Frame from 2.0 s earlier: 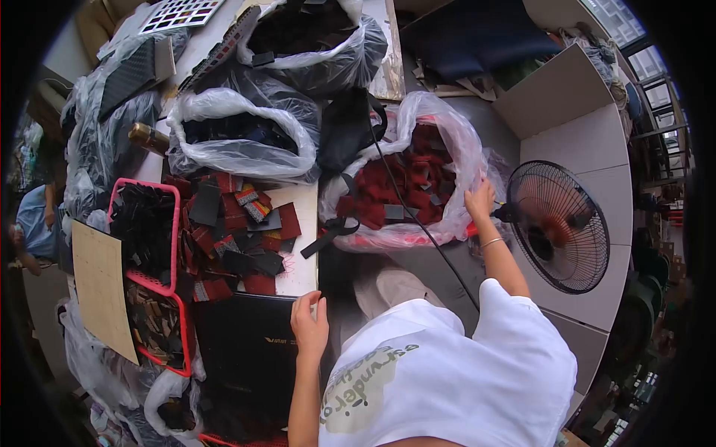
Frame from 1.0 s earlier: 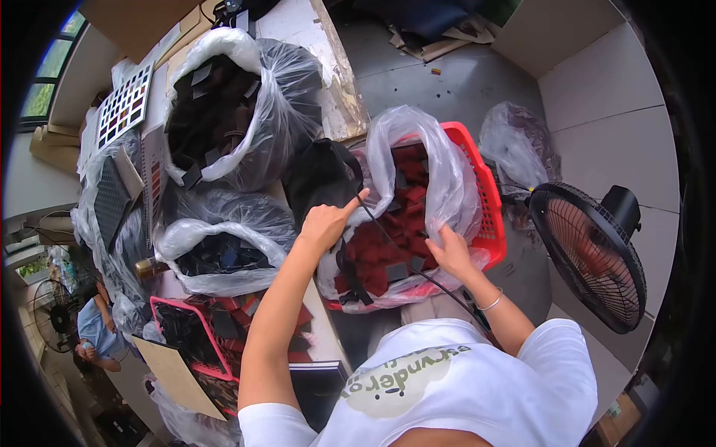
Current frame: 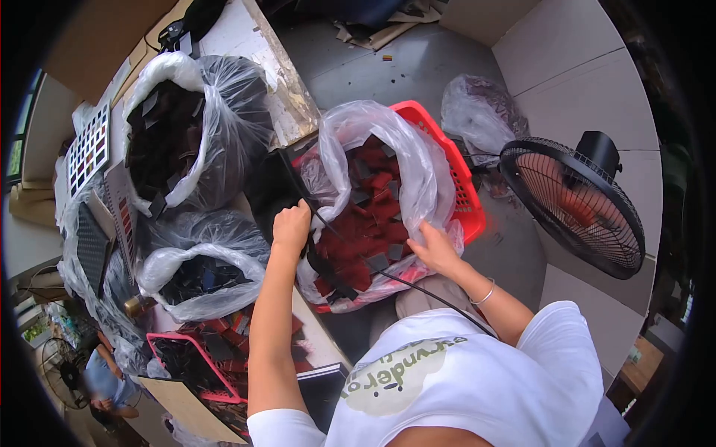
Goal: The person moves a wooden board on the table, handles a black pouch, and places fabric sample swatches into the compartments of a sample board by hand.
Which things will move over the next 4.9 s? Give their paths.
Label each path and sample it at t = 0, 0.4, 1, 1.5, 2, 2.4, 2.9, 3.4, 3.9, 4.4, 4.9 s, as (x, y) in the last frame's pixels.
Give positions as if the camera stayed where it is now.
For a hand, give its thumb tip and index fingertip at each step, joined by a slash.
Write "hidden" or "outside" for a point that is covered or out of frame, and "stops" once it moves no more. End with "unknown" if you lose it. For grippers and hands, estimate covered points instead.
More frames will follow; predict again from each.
black pouch with strap: (274, 188) (277, 203) (275, 232) (225, 293) (485, 200) (452, 206) (467, 220) (440, 228) stops
clear plastic bag of red swatches: (375, 207) (373, 211) (374, 210) (381, 215) (363, 206) (376, 215) (375, 212) (367, 198) (359, 218) (359, 220) (365, 223)
left hand: (300, 214)/(299, 209) (293, 252)/(286, 241) (258, 251)/(254, 246) outside/(189, 445) (504, 246)/(502, 236) (473, 249)/(478, 238) (463, 276)/(478, 257) (349, 155)/(320, 115) (377, 155)/(377, 155) (353, 146)/(339, 128) (351, 152)/(346, 153)
right hand: (410, 243)/(415, 224) (355, 271)/(348, 256) (350, 240)/(344, 240) (377, 238)/(372, 241) (360, 282)/(350, 276) (452, 266)/(439, 264) (498, 219)/(505, 206) (412, 151)/(445, 112) (383, 121)/(373, 118) (363, 144)/(361, 144) (384, 142)/(376, 135)

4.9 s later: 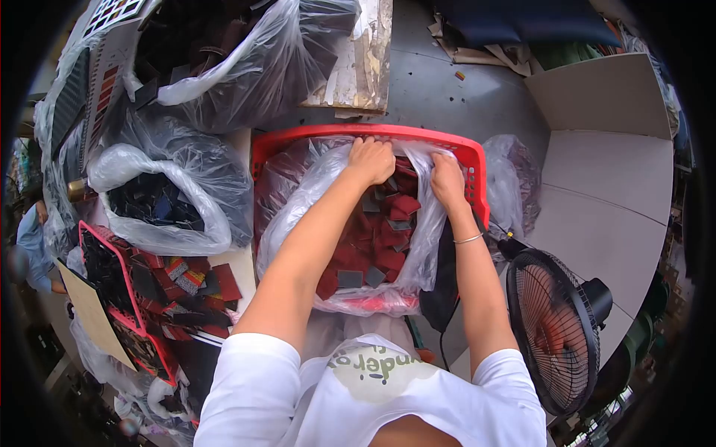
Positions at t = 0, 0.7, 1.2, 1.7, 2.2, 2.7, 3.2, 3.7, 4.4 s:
clear plastic bag of red swatches: (356, 226) (357, 232) (355, 229) (330, 255) stops
left hand: (392, 154)/(384, 150) (353, 178)/(354, 155) (287, 167)/(272, 158) (315, 389)/(318, 387) (329, 434)/(330, 428) (259, 417)/(253, 415) (248, 407)/(231, 405) (258, 438)/(254, 440) outside
right hand: (429, 165)/(425, 152) (397, 150)/(403, 155) (311, 164)/(315, 143) (314, 363)/(318, 360) (343, 351)/(342, 346) (348, 348)/(349, 343) (320, 330)/(319, 324) (310, 335)/(308, 331) outside

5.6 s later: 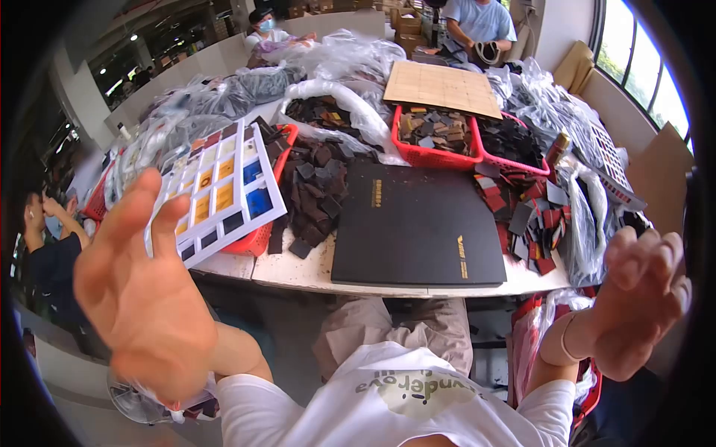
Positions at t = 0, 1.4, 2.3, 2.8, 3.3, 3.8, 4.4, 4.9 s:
white sample board with yellow compartments: (213, 190) (366, 143) (436, 221) (419, 226) (421, 227) (429, 241) stops
dark brown stitched swatch: hidden hidden hidden (282, 189) hidden hidden (394, 172) (355, 183)
red textured swatch: hidden hidden hidden hidden hidden hidden (545, 265) (576, 266)
left hand: (120, 353)/(91, 228) (412, 245)/(385, 208) (329, 185)/(327, 180) (278, 186)/(278, 186) (285, 165)/(283, 150) (272, 162)/(266, 158) (386, 162)/(383, 160) (345, 174)/(348, 174)
right hand: (645, 322)/(660, 261) (471, 168)/(450, 156) (501, 240)/(493, 236) (507, 247)/(503, 241) (506, 251)/(505, 244) (547, 267)/(551, 263) (543, 270)/(552, 257) (584, 272)/(585, 265)

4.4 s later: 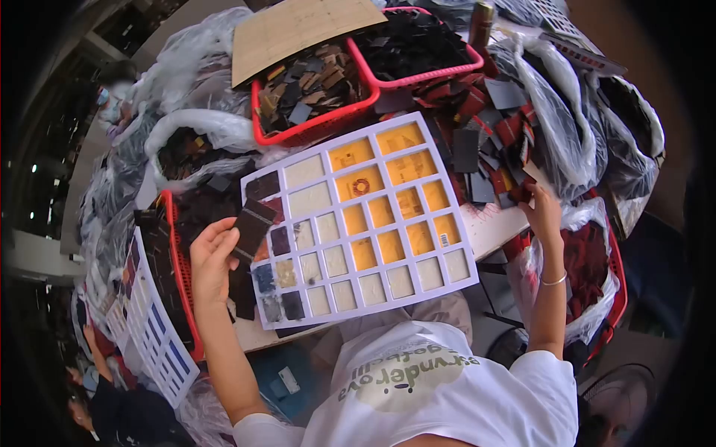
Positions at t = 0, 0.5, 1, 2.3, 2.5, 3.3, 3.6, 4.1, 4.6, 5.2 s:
dark brown stitched swatch: (253, 227) (247, 226) (245, 254) (266, 209) (301, 184) (309, 190) stops
red textured swatch: (521, 193) (563, 189) (332, 213) (317, 221) stops
left hand: (234, 229)/(234, 218) (228, 227)/(232, 222) (228, 255)/(234, 250) (247, 213)/(247, 209) (282, 184)/(283, 182) (294, 207)/(287, 196) (293, 207)/(291, 197) (284, 209)/(283, 201) (163, 227)/(156, 228) (205, 212)/(200, 205)
right hand: (521, 206)/(528, 184) (577, 198)/(576, 186) (340, 204)/(341, 192) (327, 220)/(324, 210) (336, 229)/(330, 220) (319, 197)/(311, 180) (318, 196)/(316, 186) (324, 212)/(318, 199) (321, 213)/(323, 204) (320, 214)/(323, 207)

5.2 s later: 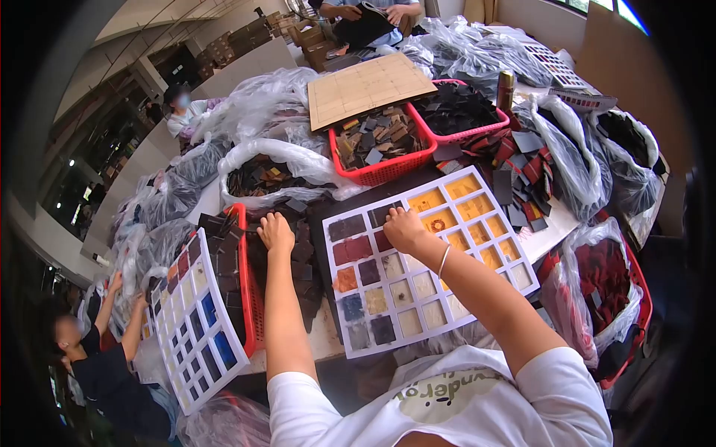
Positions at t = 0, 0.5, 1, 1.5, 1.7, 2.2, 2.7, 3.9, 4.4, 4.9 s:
small rust-brown swatch: hidden hidden hidden hidden hidden hidden hidden (322, 181) (371, 263) (393, 267)
small navy swatch: hidden hidden hidden hidden hidden hidden hidden (580, 124) (417, 250) (414, 258)
left hand: (282, 225)/(278, 217) (291, 232)/(279, 213) (295, 250)/(283, 227) unknown
right hand: (392, 233)/(393, 230) (398, 231)/(396, 228) (469, 190)/(465, 182) unknown

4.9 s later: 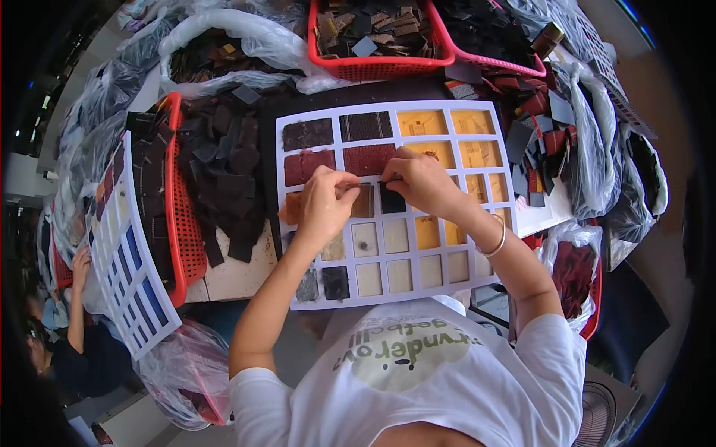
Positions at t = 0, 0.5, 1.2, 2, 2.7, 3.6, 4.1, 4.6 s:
small tan swatch with grey backing: hidden hidden hidden hidden hidden (358, 227) (366, 239) (367, 238)
small black swatch: hidden hidden hidden hidden hidden (414, 223) (401, 228) (398, 228)
left hand: (355, 190)/(353, 174) (355, 221)/(372, 198) (360, 213)/(362, 196) (360, 212)/(363, 185) (376, 47)/(368, 45) (355, 210)/(354, 206) (357, 234)/(355, 225) (363, 259)/(364, 251)
right hand: (393, 188)/(389, 178) (407, 213)/(398, 194) (403, 208)/(403, 197) (409, 208)/(404, 195) (494, 56)/(498, 45) (416, 211)/(414, 205) (406, 223)/(401, 214) (410, 236)/(400, 219)

